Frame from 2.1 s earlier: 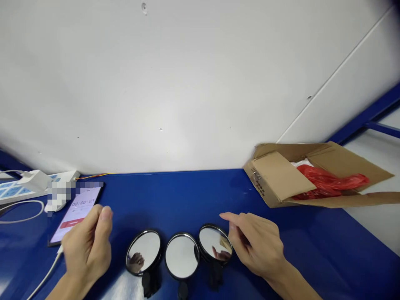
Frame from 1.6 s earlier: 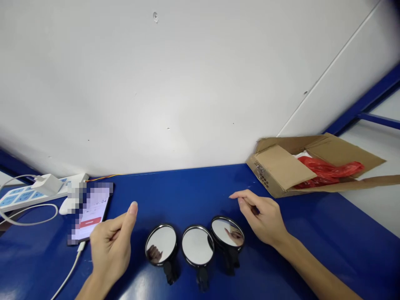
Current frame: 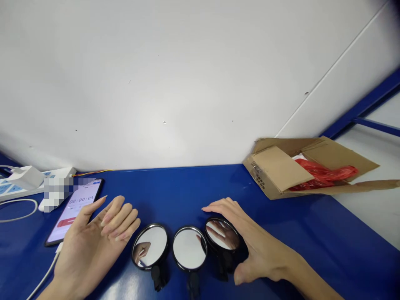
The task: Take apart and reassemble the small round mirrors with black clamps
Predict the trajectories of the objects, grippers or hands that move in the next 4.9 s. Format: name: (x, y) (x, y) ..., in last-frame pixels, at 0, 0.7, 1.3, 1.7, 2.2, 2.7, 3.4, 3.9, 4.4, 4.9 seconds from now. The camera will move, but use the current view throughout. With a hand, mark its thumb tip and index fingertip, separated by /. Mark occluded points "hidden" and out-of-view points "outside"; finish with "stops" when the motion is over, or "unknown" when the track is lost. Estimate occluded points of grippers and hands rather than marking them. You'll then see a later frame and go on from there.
small round mirror with black rim: (222, 234) (222, 234) (222, 234) (222, 234) (225, 235) (227, 231) (162, 239) (145, 220) (159, 227) (155, 220)
small black clamp piece: (226, 261) (226, 261) (226, 261) (226, 261) (231, 261) (233, 257) (160, 285) (171, 232) hidden hidden
left hand: (109, 198)/(96, 225) (160, 284)/(164, 219) (158, 284)/(174, 228) (158, 286)/(175, 231) (162, 296)/(177, 235) outside/(174, 233) (173, 227)/(182, 231) (162, 218)/(169, 195) (176, 228)/(172, 230) (173, 222)/(165, 226)
right hand: (230, 294)/(205, 214) (221, 291)/(202, 215) (223, 294)/(203, 214) (223, 290)/(203, 219) (222, 284)/(208, 224) (224, 278)/(211, 217) (154, 279)/(142, 227) (169, 227)/(174, 222) (178, 225)/(186, 231) (173, 229)/(187, 232)

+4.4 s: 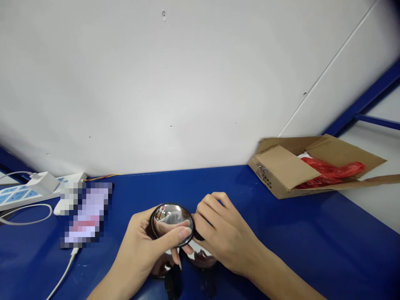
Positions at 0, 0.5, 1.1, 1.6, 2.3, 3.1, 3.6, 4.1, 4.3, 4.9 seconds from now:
small round mirror with black rim: (172, 225) (168, 218) (166, 257) (165, 216) (166, 201) (166, 202) (166, 198) stops
small black clamp piece: hidden hidden (199, 284) hidden hidden (200, 204) (201, 210) (192, 215) (193, 216) (192, 219)
left hand: (190, 224)/(184, 228) (186, 219)/(178, 223) (177, 261)/(164, 247) (177, 209)/(170, 214) (158, 191)/(160, 190) (166, 208)/(179, 200) (166, 207)/(178, 196) (158, 206)/(176, 202) (159, 206)/(177, 203) (160, 210)/(177, 202)
right hand: (191, 223)/(198, 229) (186, 226)/(199, 230) outside (200, 215)/(192, 221) (174, 210)/(179, 209) (197, 208)/(186, 206) (193, 212)/(188, 211) (196, 215)/(188, 215) stops

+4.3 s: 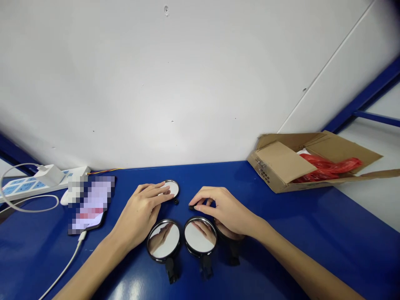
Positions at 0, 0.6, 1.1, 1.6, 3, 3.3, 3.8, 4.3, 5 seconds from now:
small round mirror with black rim: (229, 229) (229, 229) (229, 229) (229, 229) (190, 226) (180, 209) (174, 224) (168, 234) (161, 228)
small black clamp piece: hidden hidden hidden (235, 251) (201, 259) (190, 234) (196, 232) (187, 244) (203, 213)
left hand: (161, 198)/(177, 196) (161, 202)/(178, 195) (160, 201)/(173, 195) (161, 199)/(173, 193) (179, 223)/(192, 211) (176, 223)/(183, 203) (179, 225)/(193, 204) (185, 229)/(188, 225) (170, 220)/(181, 224)
right hand: (197, 206)/(190, 209) (196, 205)/(188, 208) (198, 203)/(189, 209) (203, 202)/(197, 197) (196, 287)/(183, 188) (187, 243)/(193, 207) (187, 229)/(191, 229) (179, 255)/(191, 250) (197, 215)/(186, 220)

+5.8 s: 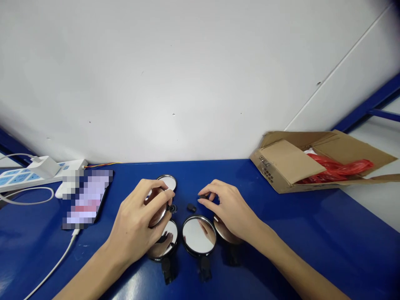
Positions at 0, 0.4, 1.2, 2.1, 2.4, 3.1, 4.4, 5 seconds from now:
small round mirror with black rim: (156, 207) (156, 206) (156, 204) (165, 222) (171, 222) (190, 178) (191, 182) (191, 183)
small black clamp piece: (204, 197) (203, 201) (205, 204) hidden hidden (194, 206) stops
left hand: (163, 202)/(174, 198) (163, 201)/(174, 195) (163, 203)/(176, 195) (174, 212)/(185, 198) (173, 218)/(190, 200) (150, 197)/(169, 184) (156, 197)/(173, 189) (157, 198)/(173, 189)
right hand: (201, 198)/(199, 199) (198, 199)/(196, 201) (197, 204)/(197, 205) (177, 240)/(180, 222) (184, 232)/(191, 229) (193, 187)/(202, 194) (196, 195)/(194, 195) (196, 195)/(194, 194)

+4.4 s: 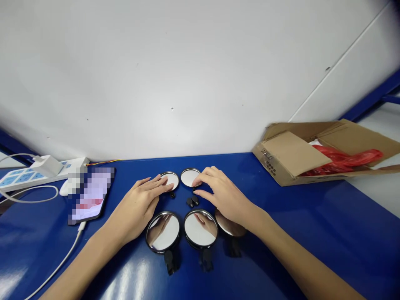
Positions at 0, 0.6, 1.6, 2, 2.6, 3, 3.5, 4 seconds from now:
small round mirror with black rim: (201, 228) (201, 228) (201, 228) (201, 228) (201, 228) (200, 229) (200, 228) (191, 217)
small black clamp piece: (206, 256) (206, 256) (206, 256) (206, 256) (206, 257) (205, 258) (205, 259) (196, 250)
left hand: (157, 193)/(173, 185) (158, 194)/(174, 184) (162, 194)/(174, 185) (162, 194)/(175, 185) (164, 191)/(175, 178) (164, 192)/(175, 180) (172, 200)/(181, 185) (170, 206)/(184, 207)
right hand: (197, 189)/(194, 189) (196, 190)/(194, 189) (196, 191)/(193, 189) (195, 189)/(193, 188) (203, 278)/(184, 218) (213, 293)/(186, 217) (209, 289)/(186, 214) (199, 285)/(176, 194)

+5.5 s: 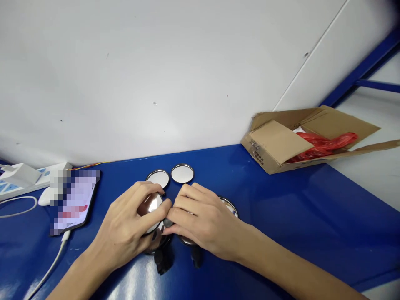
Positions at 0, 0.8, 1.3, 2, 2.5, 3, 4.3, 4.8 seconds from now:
small round mirror with black rim: (150, 212) (144, 204) (145, 204) (153, 216) (189, 159) (209, 170) (206, 172) (206, 172)
small black clamp piece: (168, 223) (198, 182) (193, 195) stops
left hand: (161, 211)/(171, 204) (147, 198)/(168, 193) (150, 200)/(169, 192) (165, 211)/(173, 191) (153, 189)/(156, 164) (155, 189)/(153, 166) (144, 270)/(160, 197) (152, 265)/(171, 214)
right hand: (161, 228)/(176, 224) (192, 184)/(190, 186) (191, 189)/(192, 195) (166, 226)/(173, 220) (196, 172)/(201, 180) (208, 179)/(216, 190) (207, 172)/(214, 188) (202, 170)/(213, 188)

